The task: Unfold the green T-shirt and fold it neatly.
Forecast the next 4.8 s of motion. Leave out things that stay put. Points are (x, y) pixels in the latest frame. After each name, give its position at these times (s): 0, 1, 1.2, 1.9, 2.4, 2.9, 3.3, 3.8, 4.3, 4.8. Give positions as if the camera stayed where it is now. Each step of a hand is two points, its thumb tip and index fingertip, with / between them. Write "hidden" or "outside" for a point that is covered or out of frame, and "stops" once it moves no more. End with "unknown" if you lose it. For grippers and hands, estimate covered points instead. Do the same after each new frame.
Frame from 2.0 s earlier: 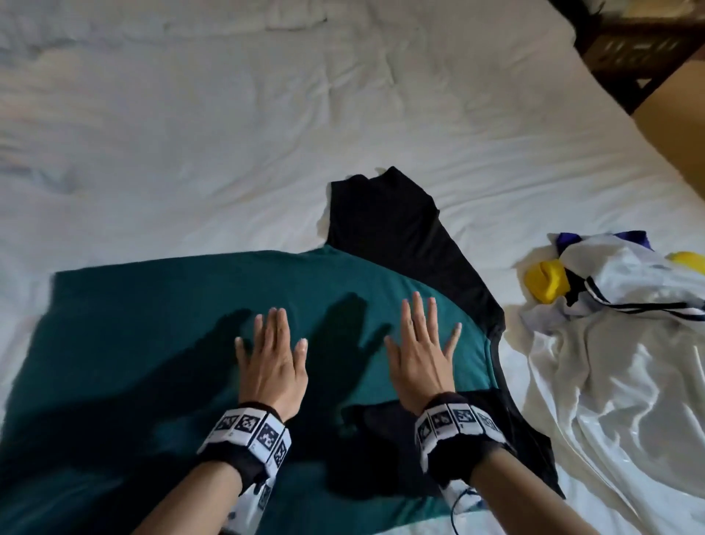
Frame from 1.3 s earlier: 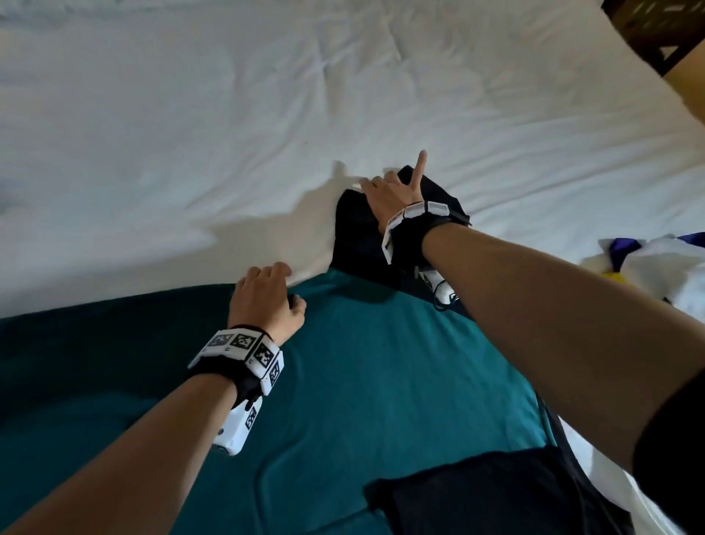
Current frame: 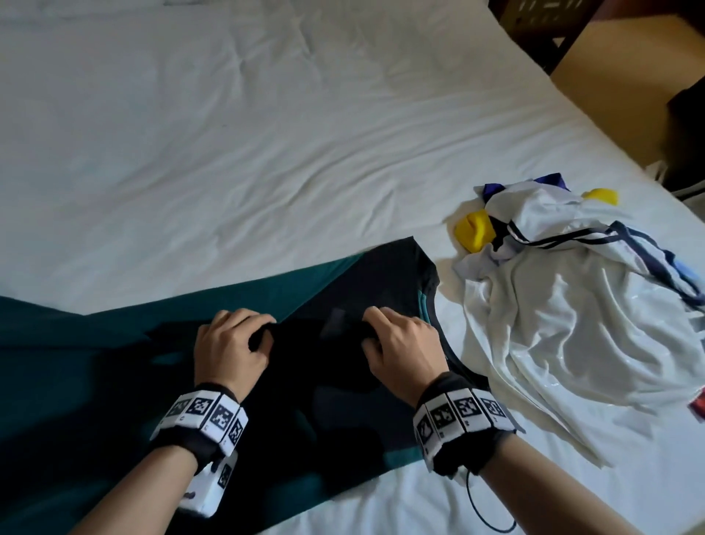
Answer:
green T-shirt with black sleeves: (259, 392) (232, 397) (222, 392) (213, 390) (219, 420) (209, 434) (197, 435) (226, 422) (220, 424) (205, 431)
left hand: (265, 334)/(273, 328) (335, 365)/(318, 361) (302, 317)/(295, 316) (295, 327)/(289, 325) (105, 366)/(116, 328) outside outside outside (125, 432)/(124, 381) (153, 429)/(132, 372)
right hand: (370, 339)/(369, 330) (402, 329)/(409, 325) (378, 275)/(387, 280) (405, 312)/(415, 323) (167, 394)/(160, 352) (153, 385)/(137, 371) (146, 378)/(134, 371) (198, 394)/(170, 364) (275, 373)/(252, 333) (302, 394)/(283, 350)

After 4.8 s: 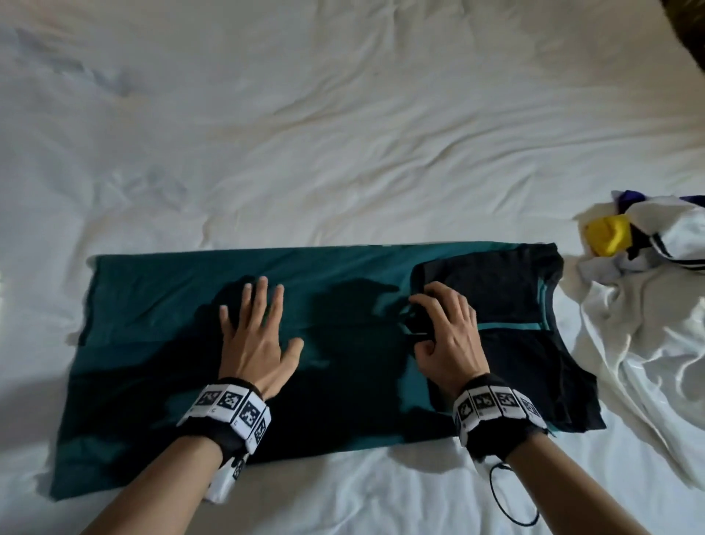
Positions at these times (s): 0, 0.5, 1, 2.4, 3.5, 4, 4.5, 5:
green T-shirt with black sleeves: (325, 353) (309, 346) (355, 344) (355, 344) (403, 342) (452, 355) (466, 353) (465, 351)
left hand: (295, 339)/(281, 286) (399, 339)/(396, 295) (444, 310)/(427, 280) (220, 303)/(203, 269) (302, 273)/(297, 267) (527, 235)/(531, 238) (543, 245)/(544, 246) (452, 263)/(435, 262)
right hand: (430, 345)/(416, 301) (526, 323)/(509, 293) (502, 263)/(522, 242) (230, 409)/(253, 360) (329, 390)/(325, 405) (557, 396)/(564, 378) (591, 398)/(609, 372) (529, 406)/(530, 425)

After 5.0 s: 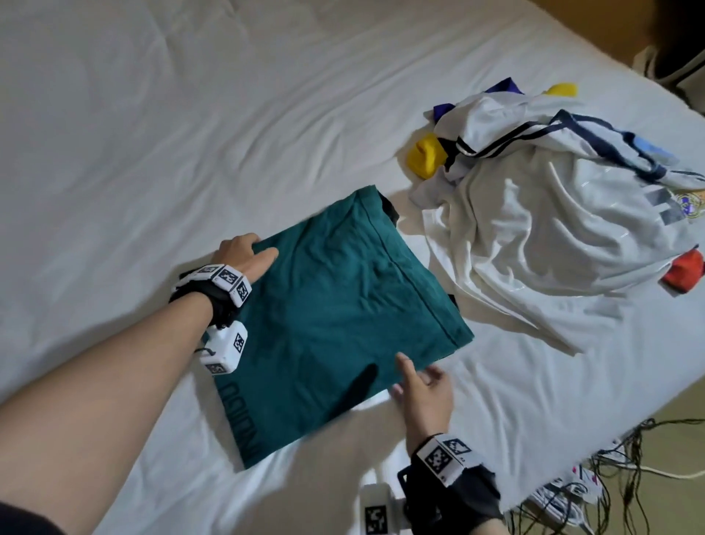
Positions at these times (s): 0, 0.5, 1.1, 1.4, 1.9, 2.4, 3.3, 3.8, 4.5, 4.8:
green T-shirt with black sleeves: (336, 325) (314, 323) (281, 398) (280, 392) (288, 394) (197, 299) (159, 325) (170, 363) (201, 352) (201, 352)
left hand: (275, 253)/(270, 257) (195, 287)/(195, 293) (186, 497)/(173, 490) (254, 396)/(244, 352) (195, 321)/(179, 325) (56, 248)/(69, 234) (106, 467)/(94, 458) (107, 513)/(122, 504) (147, 311)/(123, 281) (132, 310)/(103, 288)
right hand: (398, 352)/(416, 366) (274, 421)/(285, 421) (387, 447)/(393, 405) (257, 405)/(269, 355) (323, 293)/(358, 308) (270, 176)/(264, 176) (300, 352)/(261, 344) (293, 392)/(274, 391) (181, 306)/(180, 265) (213, 280)/(221, 244)

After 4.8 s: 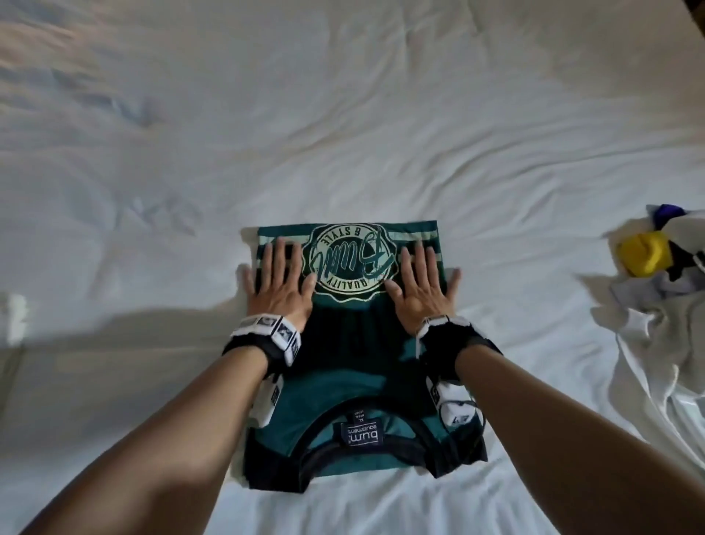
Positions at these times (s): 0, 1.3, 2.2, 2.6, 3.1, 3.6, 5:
green T-shirt with black sleeves: (358, 347) (374, 365) (467, 348) (469, 328) (457, 324) (385, 353) (385, 469)
left hand: (308, 275)/(293, 244) (393, 344)/(397, 314) (483, 259)/(478, 248) (401, 258)/(411, 227) (379, 248)/(364, 243) (261, 353)/(248, 354) (297, 464)/(290, 449)
right hand: (388, 280)/(404, 248) (434, 442)/(421, 443) (545, 368)/(551, 368) (559, 399)/(542, 415) (420, 384)/(415, 388) (405, 399)/(406, 407) (456, 499)/(464, 488)

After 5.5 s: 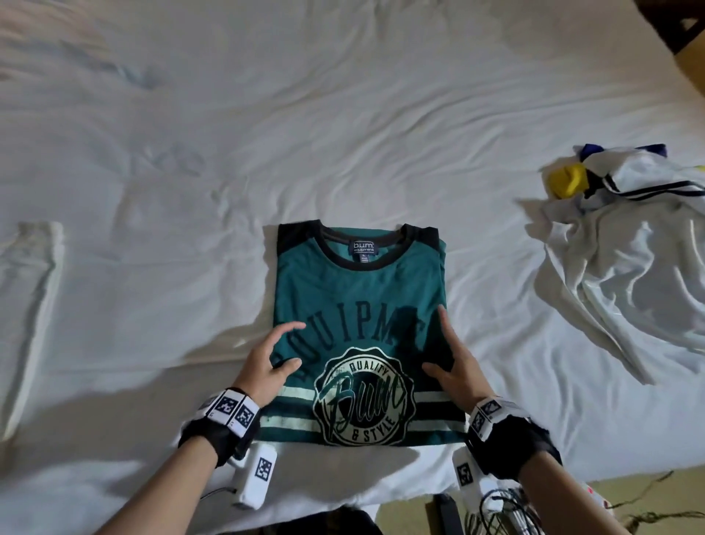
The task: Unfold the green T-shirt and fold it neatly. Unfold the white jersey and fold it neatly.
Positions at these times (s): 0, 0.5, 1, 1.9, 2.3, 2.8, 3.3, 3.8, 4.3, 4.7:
green T-shirt with black sleeves: (361, 331) (264, 309) outside outside outside outside outside stops
white jersey with navy trim: (637, 259) (637, 259) (637, 259) (637, 259) (637, 259) (637, 259) (637, 259) (637, 259) (703, 265) outside
left hand: (299, 362)/(308, 323) (204, 286)/(204, 234) outside outside outside outside (90, 249)/(97, 242) (569, 198)/(570, 195) (687, 204)/(688, 178) outside
right hand: (425, 368)/(435, 309) (368, 279)/(361, 232) outside outside outside outside (175, 268)/(161, 261) (648, 244)/(637, 227) outside outside

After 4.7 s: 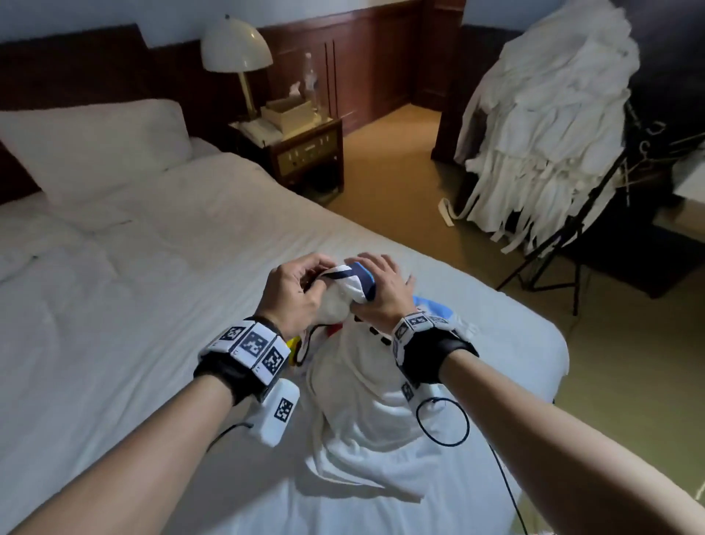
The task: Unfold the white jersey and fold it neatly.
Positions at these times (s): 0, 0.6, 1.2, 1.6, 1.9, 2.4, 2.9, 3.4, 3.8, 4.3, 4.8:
white jersey with navy trim: (363, 386) (24, 285) hidden hidden hidden hidden outside outside outside outside outside

